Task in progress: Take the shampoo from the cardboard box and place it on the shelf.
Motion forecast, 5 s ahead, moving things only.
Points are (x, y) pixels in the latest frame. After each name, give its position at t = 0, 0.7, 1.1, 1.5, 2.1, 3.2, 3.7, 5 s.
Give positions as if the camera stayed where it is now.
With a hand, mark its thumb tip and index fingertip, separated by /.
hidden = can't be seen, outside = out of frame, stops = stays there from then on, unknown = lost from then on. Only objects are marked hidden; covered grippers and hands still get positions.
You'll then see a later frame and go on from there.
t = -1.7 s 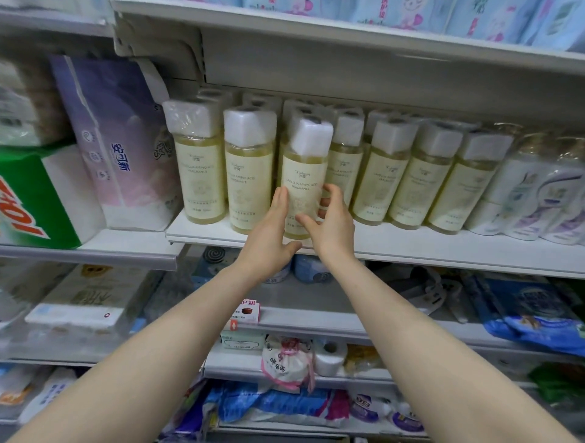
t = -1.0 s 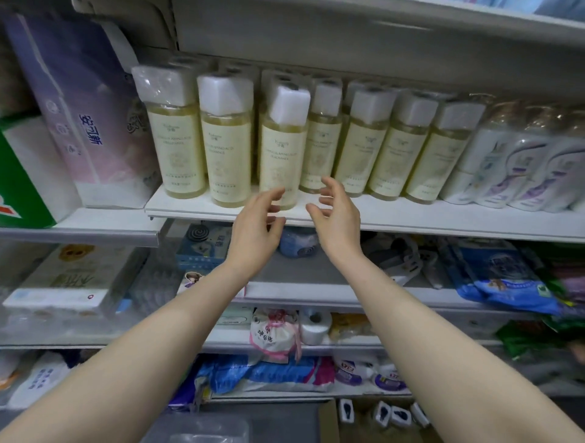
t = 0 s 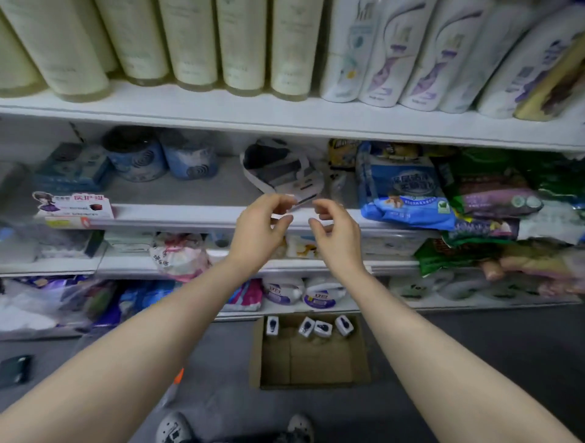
yellow shampoo bottle with white cap: (306, 329) (306, 329) (306, 329) (306, 329) (306, 331) (303, 346) (307, 349) (315, 271)
left hand: (287, 217)/(293, 203) (313, 303)/(315, 286) (309, 328)/(308, 312) (306, 338)/(303, 322) (307, 340)/(301, 326) (301, 343)/(300, 330) (310, 335)/(307, 327) (303, 201)/(299, 212)
right hand: (313, 221)/(313, 203) (338, 309)/(337, 291) (329, 331)/(328, 318) (320, 335)/(319, 322) (313, 336)/(308, 320) (305, 341)/(307, 329) (313, 338)/(316, 325) (329, 221)/(311, 229)

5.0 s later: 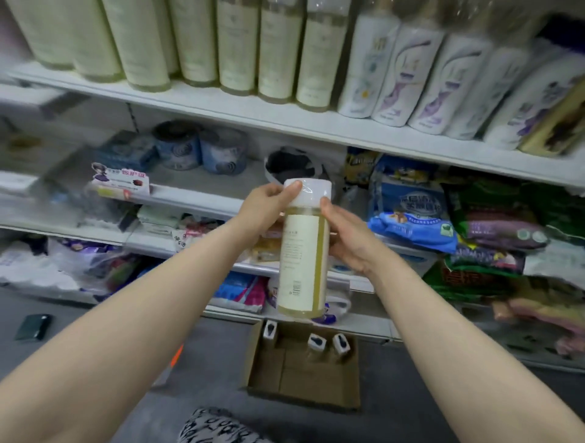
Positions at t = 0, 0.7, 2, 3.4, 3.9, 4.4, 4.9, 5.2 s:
yellow shampoo bottle with white cap: (304, 249) (212, 128) (160, 23) (178, 26) (177, 21) stops
left hand: (301, 183)/(298, 195) (200, 84)/(208, 84) (160, 27)/outside (172, 75)/(157, 30) (173, 83)/(159, 33) (175, 84)/(161, 38) (211, 114)/(218, 92) (266, 145)/(272, 124)
right hand: (320, 202)/(306, 211) (223, 65)/(229, 85) outside (181, 71)/(206, 39) (175, 64)/(203, 40) (180, 73)/(205, 44) (246, 129)/(249, 109) (291, 165)/(292, 149)

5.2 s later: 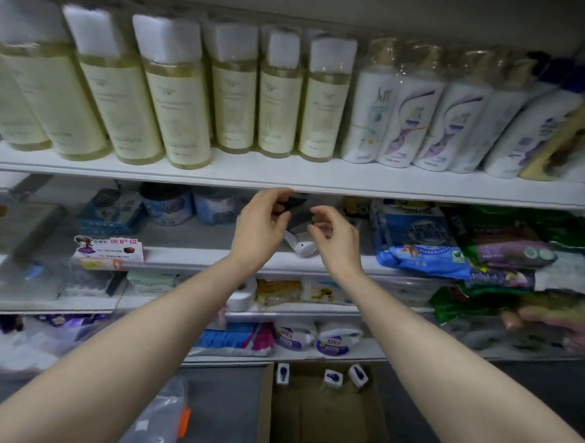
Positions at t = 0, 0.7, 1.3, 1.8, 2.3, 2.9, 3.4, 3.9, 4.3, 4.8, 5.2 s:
yellow shampoo bottle with white cap: (333, 381) (333, 381) (333, 381) (333, 381) (333, 381) (335, 383) (338, 389) (354, 390) (365, 384) (379, 371) (384, 345)
left hand: (286, 215)/(290, 192) (351, 310)/(350, 291) (337, 363)/(338, 347) (330, 383)/(329, 367) (328, 390)/(325, 370) (331, 388)/(328, 376) (340, 378)/(336, 370) (355, 367)/(351, 367) (366, 355)/(360, 355) (377, 323)/(373, 324) (386, 290)/(372, 296)
right hand: (311, 228)/(310, 211) (366, 315)/(363, 301) (360, 368)/(359, 354) (351, 387)/(352, 371) (342, 392)/(345, 374) (335, 390)/(339, 379) (345, 386)/(345, 378) (359, 372)/(358, 367) (370, 364)/(366, 354) (388, 335)/(382, 329) (389, 298)/(382, 292)

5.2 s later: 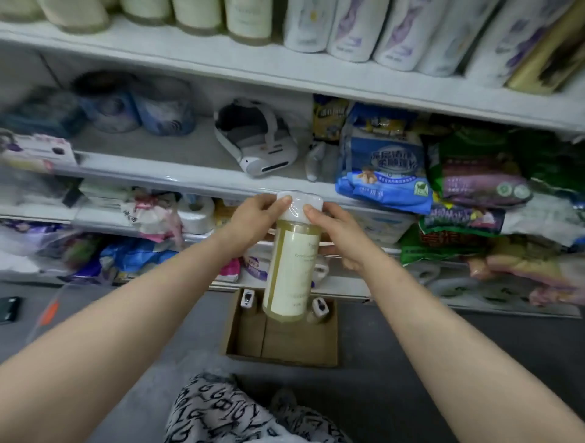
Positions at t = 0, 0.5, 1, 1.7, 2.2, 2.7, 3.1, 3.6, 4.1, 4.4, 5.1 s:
yellow shampoo bottle with white cap: (292, 258) (220, 188) (115, 68) outside outside outside outside outside outside outside outside
left hand: (294, 196)/(291, 208) (211, 110)/(219, 127) (102, 5)/outside outside outside outside outside (120, 28)/outside (123, 26)/outside (130, 38)/outside (250, 163)/(247, 135)
right hand: (303, 208)/(305, 205) (228, 121)/(237, 127) outside outside outside outside (121, 2)/outside outside outside (144, 8)/outside (262, 146)/(260, 118)

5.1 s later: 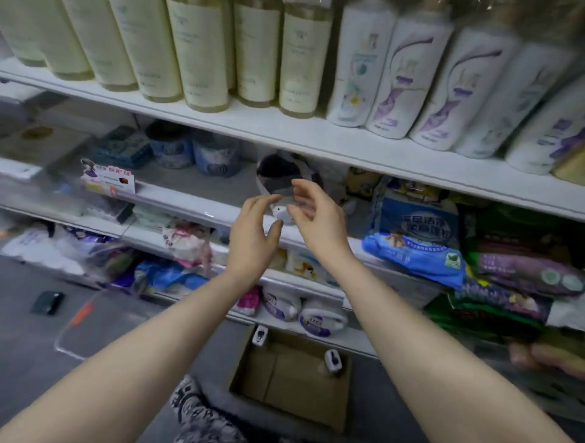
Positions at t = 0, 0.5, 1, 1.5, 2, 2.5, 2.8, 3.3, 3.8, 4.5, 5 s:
yellow shampoo bottle with white cap: (261, 338) (261, 338) (261, 338) (261, 338) (260, 337) (261, 343) (262, 349) (267, 356) (266, 350) (274, 326) (280, 284)
left hand: (278, 221)/(279, 196) (270, 299)/(270, 278) (250, 349)/(252, 329) (252, 356)/(252, 340) (257, 347)/(253, 335) (260, 349)/(253, 338) (257, 356)/(255, 343) (262, 356)/(261, 341) (263, 329)/(264, 323) (274, 286)/(272, 283) (280, 234)/(277, 232)
right hand: (292, 207)/(293, 182) (300, 298)/(299, 276) (281, 351)/(280, 329) (274, 352)/(272, 335) (267, 345)/(264, 329) (268, 348)/(265, 328) (268, 354)/(266, 340) (266, 353)/(270, 341) (270, 323)/(269, 320) (282, 280)/(280, 278) (289, 242)/(286, 229)

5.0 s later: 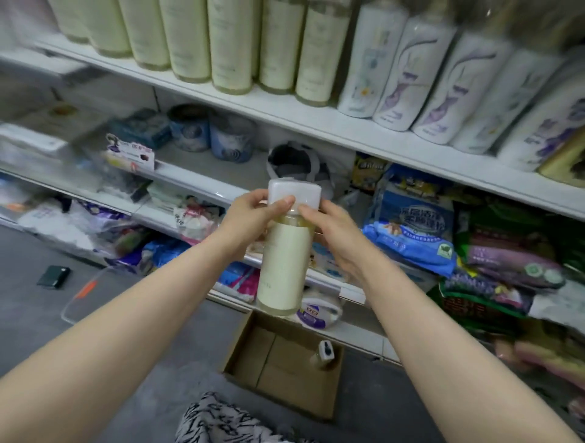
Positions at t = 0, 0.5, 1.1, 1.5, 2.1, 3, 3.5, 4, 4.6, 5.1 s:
yellow shampoo bottle with white cap: (287, 248) (257, 156) (250, 36) (257, 23) (260, 28) (261, 28) (265, 27) (264, 24) (273, 26) (273, 26)
left hand: (291, 199)/(288, 200) (266, 91)/(265, 100) outside outside (266, 3)/outside (245, 91)/(245, 54) (253, 95)/(250, 53) (257, 93)/(252, 59) (314, 167)/(316, 148) (349, 253)/(353, 237)
right hand: (298, 208)/(296, 200) (276, 106)/(277, 103) outside outside (281, 2)/outside (263, 82)/(284, 54) (271, 82)/(290, 54) (272, 91)/(294, 66) (328, 168)/(334, 149) (362, 259)/(365, 246)

